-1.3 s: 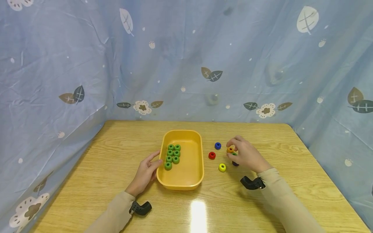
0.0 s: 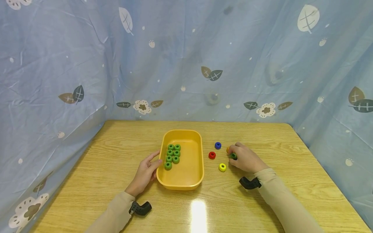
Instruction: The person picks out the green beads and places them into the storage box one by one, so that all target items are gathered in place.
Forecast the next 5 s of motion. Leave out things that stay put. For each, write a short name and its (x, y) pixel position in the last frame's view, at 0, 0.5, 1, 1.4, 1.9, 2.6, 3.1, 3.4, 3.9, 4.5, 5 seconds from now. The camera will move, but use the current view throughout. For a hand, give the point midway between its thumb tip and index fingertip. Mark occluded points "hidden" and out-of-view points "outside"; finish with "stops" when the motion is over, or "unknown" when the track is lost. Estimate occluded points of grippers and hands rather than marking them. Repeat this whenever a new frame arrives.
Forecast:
green bead: (234, 156) (233, 156) (231, 153) (228, 151) (225, 151) (210, 153) (191, 153) (184, 154) (176, 156) (174, 163) (174, 164)
right hand: (230, 158) (230, 158) (230, 155) (227, 152) (224, 152) (208, 155) (188, 156) (181, 157) (173, 159) (174, 166) (174, 167)

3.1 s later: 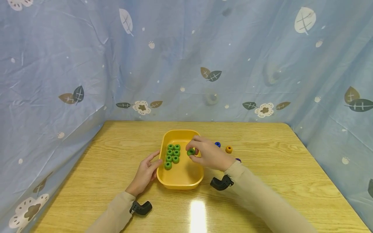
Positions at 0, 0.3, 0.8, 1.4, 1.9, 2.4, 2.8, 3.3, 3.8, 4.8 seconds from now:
green bead: (191, 152) (184, 153) (176, 155) (174, 163) (174, 164) (174, 163) (176, 165) stops
right hand: (189, 156) (181, 157) (173, 158) (174, 166) (174, 166) (173, 165) (175, 159) (184, 145) (195, 137) unknown

